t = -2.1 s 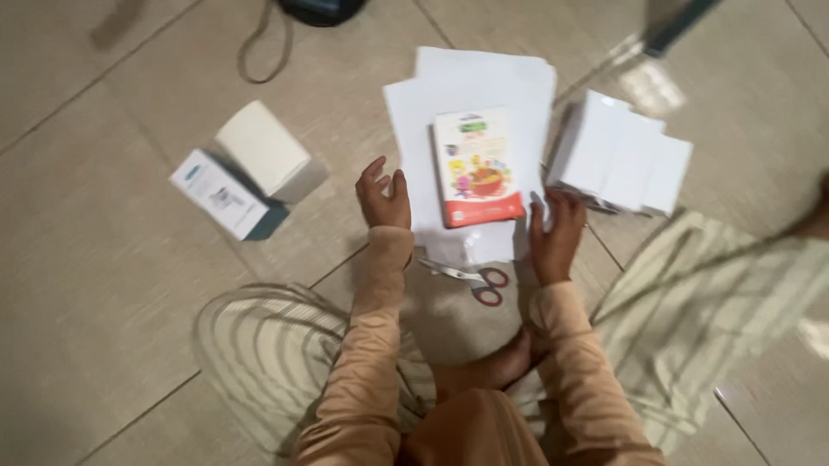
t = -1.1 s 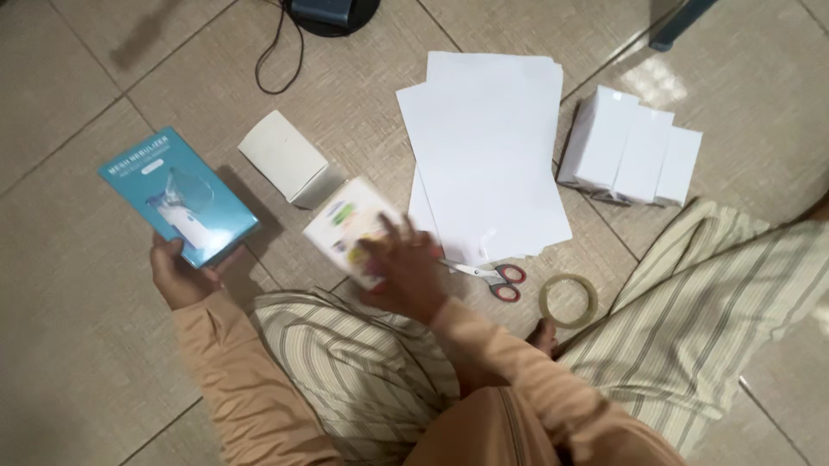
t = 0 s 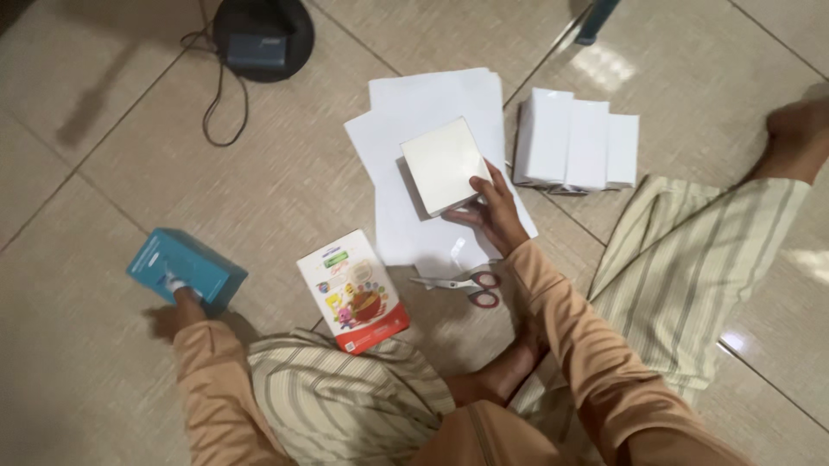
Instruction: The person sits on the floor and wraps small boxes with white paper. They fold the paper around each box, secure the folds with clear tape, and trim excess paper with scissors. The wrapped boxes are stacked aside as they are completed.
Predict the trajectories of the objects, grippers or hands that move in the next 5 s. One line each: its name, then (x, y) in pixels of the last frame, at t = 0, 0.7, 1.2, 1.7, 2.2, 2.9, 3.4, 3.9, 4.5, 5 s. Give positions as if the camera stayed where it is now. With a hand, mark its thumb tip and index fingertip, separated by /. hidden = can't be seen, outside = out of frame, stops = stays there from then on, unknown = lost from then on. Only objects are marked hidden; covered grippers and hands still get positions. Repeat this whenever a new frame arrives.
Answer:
teal nebulizer box: (187, 271) (204, 264) stops
white paper sheet with printed back: (438, 185) (444, 187) (445, 183) (443, 177) (438, 186) (459, 175) (450, 175) (445, 181) stops
red-handled scissors: (464, 286) (464, 286) (464, 286) (464, 286) (464, 286) (466, 280) (482, 334) stops
small scrap of tape and paper: (457, 249) (457, 249) (457, 249) (457, 249) (457, 249) (457, 249) (468, 239) (471, 252) (553, 226) (567, 227)
left hand: (188, 286)/(149, 303) (376, 145)/(359, 122) (379, 139)/(369, 121) (372, 125)/(373, 114) (393, 186)/(359, 177) (412, 196)/(394, 174) (431, 237)/(402, 211) (421, 239)/(401, 224) (423, 245)/(397, 230) (434, 262)/(427, 252)
right hand: (473, 182)/(476, 157) (475, 180)/(481, 163) (468, 191)/(483, 164) (513, 208)/(529, 187) (525, 215)/(525, 199) (472, 298)/(468, 266) (455, 265)/(467, 251) (479, 248)/(480, 254) (567, 221)/(568, 215) (537, 277)/(547, 255)

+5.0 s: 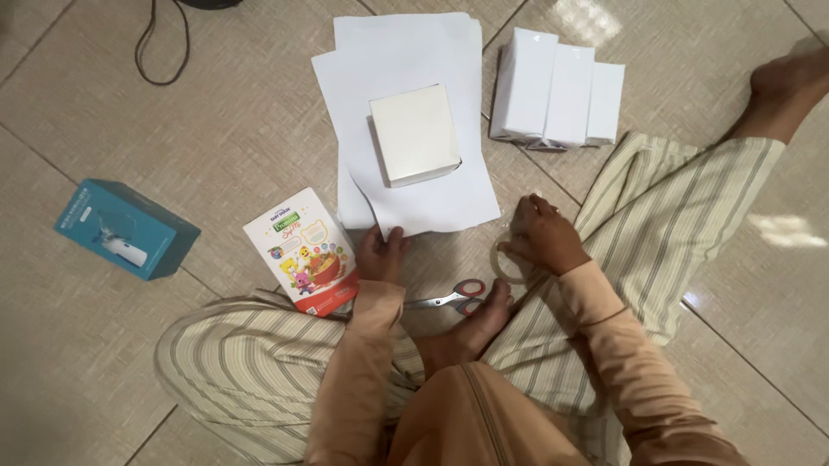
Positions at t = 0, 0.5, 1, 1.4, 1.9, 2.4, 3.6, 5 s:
white paper sheet with printed back: (408, 140) (408, 158) (411, 145) (410, 149) (409, 147) (417, 146) (410, 150) (414, 154)
left hand: (398, 230)/(389, 220) (401, 252)/(390, 256) (386, 227)/(392, 228) (377, 210)/(385, 206) (381, 215)/(383, 216) (400, 227)/(386, 222) (418, 251)/(401, 243) (407, 232)/(407, 227)
right hand: (503, 248)/(515, 225) (496, 220)/(496, 202) (400, 244)/(402, 220) (388, 225)/(397, 210) (406, 217)/(406, 216) (403, 243)/(413, 250) (422, 258)/(416, 247) (429, 258)/(434, 235)

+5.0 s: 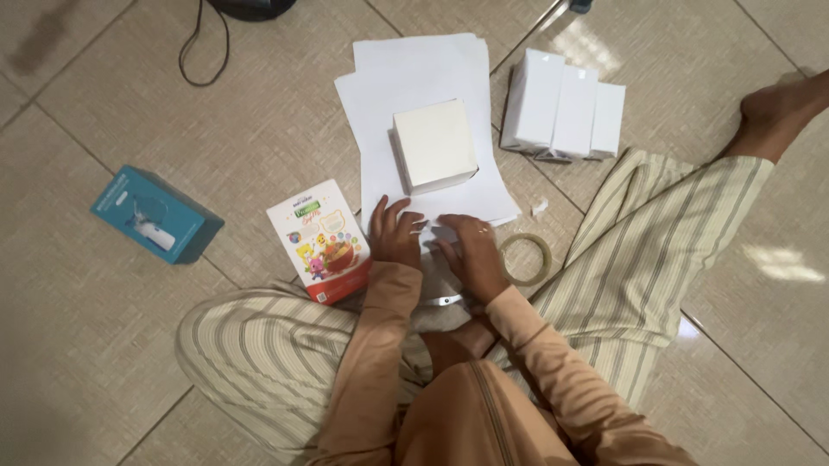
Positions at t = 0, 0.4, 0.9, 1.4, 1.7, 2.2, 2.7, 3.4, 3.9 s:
cream square box: (435, 146) (435, 146) (435, 146) (427, 145) (429, 138) (426, 135) (443, 160) (532, 212) (526, 212)
white paper sheet with printed back: (427, 150) (425, 140) (426, 131) (421, 136) (419, 137) (426, 147) (428, 150) (416, 159) (414, 153)
left hand: (418, 226)/(419, 220) (404, 205)/(406, 201) (396, 178)/(398, 164) (458, 177)/(443, 152) (397, 116)/(367, 98) (378, 98)/(367, 69) (351, 74)/(355, 68) (345, 128)/(317, 92) (337, 119)/(329, 90)
right hand: (439, 244)/(444, 223) (484, 195)/(489, 189) (476, 164)/(477, 162) (474, 176)/(477, 176) (460, 147)/(476, 122) (430, 147)/(459, 125) (465, 173)/(473, 162) (561, 232)/(560, 214) (552, 230)/(550, 214)

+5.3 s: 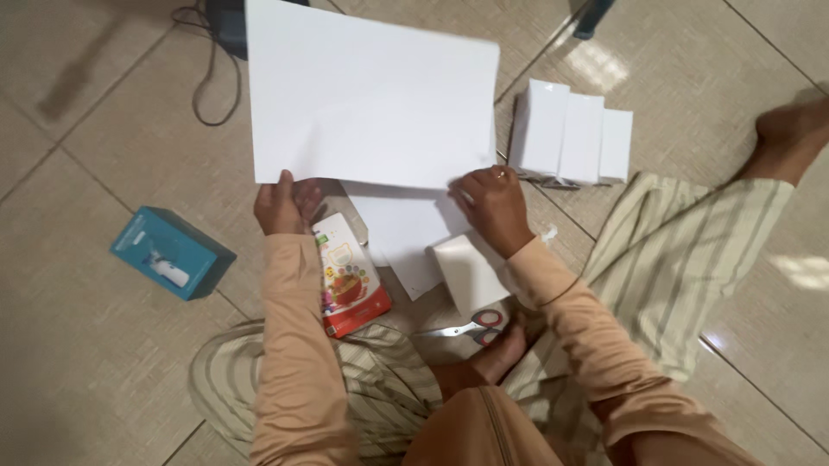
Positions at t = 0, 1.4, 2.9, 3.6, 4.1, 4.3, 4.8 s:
cream square box: (471, 272) (471, 272) (469, 263) (446, 183) (415, 170) (427, 164) (435, 173)
white paper sheet with printed back: (372, 101) (366, 165) (373, 158) (397, 169) (403, 169) (416, 155) (430, 161)
left hand: (286, 175)/(285, 167) (374, 180)/(369, 168) (321, 202)/(301, 195) (364, 220)/(345, 201) (386, 211)/(375, 197) (402, 204)/(397, 179) (432, 225)/(422, 195)
right hand: (450, 201)/(454, 180) (387, 183)/(378, 171) (448, 285)/(499, 230) (415, 217)/(462, 151) (394, 187)/(434, 138) (419, 192)/(443, 141) (478, 194)/(497, 170)

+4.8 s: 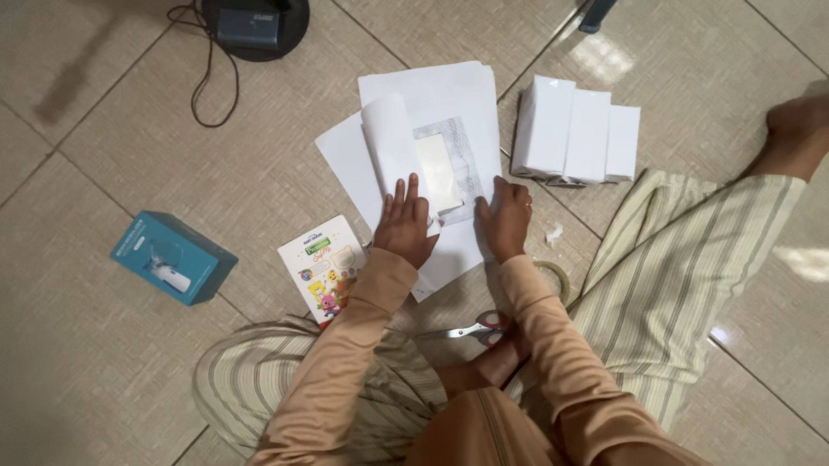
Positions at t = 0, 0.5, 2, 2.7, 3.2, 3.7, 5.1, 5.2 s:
left hand: (433, 232)/(422, 202) (427, 227)/(427, 186) (418, 191)/(395, 150) (420, 185)/(427, 149) (420, 179)/(412, 141) (422, 184)/(434, 149) (425, 177)/(433, 164) (419, 175)/(430, 161)
right hand: (480, 199)/(498, 175) (465, 186)/(495, 167) (460, 200)/(454, 169) (459, 201)/(454, 163) (446, 188)/(452, 155) (481, 195)/(477, 166) (546, 292)/(560, 272) (548, 296)/(555, 289)

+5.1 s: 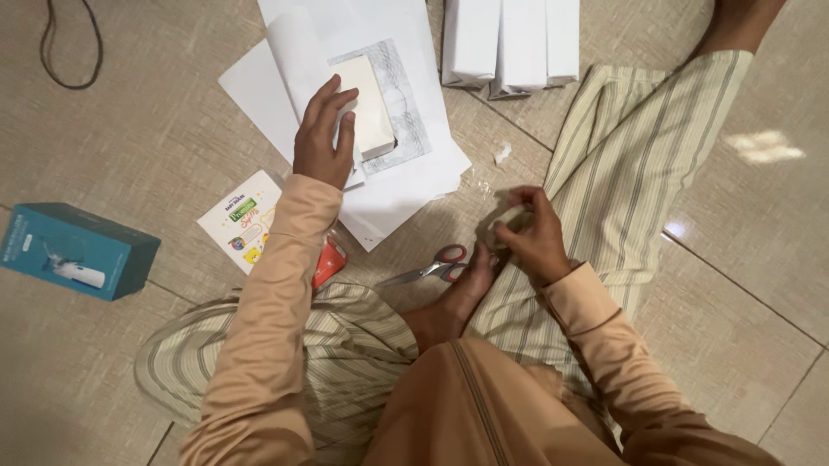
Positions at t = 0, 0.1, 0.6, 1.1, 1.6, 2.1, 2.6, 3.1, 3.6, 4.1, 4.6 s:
white paper sheet with printed back: (352, 101) (358, 103) (323, 126) stops
clear tape roll: (508, 228) (508, 231) (425, 182) (451, 238) (432, 279) (439, 264) (442, 270) (435, 269) (439, 269) (435, 230) (420, 216)
left hand: (347, 114)/(354, 96) (340, 112)/(349, 92) (385, 170)/(411, 145) (435, 297)/(443, 286) (365, 300)/(404, 296) (438, 331)/(414, 302) (392, 282)/(398, 282) (391, 282)/(384, 293) (391, 279)/(394, 289) (354, 252)/(347, 238) (448, 288)/(441, 244)
right hand: (501, 225)/(514, 201) (504, 228)/(511, 220) (462, 166)/(457, 169) (506, 200)/(451, 169) (487, 279)/(463, 268) (494, 304)/(467, 288) (498, 301)/(482, 298) (504, 302)/(463, 307) (510, 290)/(466, 297) (481, 276)/(456, 253) (452, 273)/(437, 263)

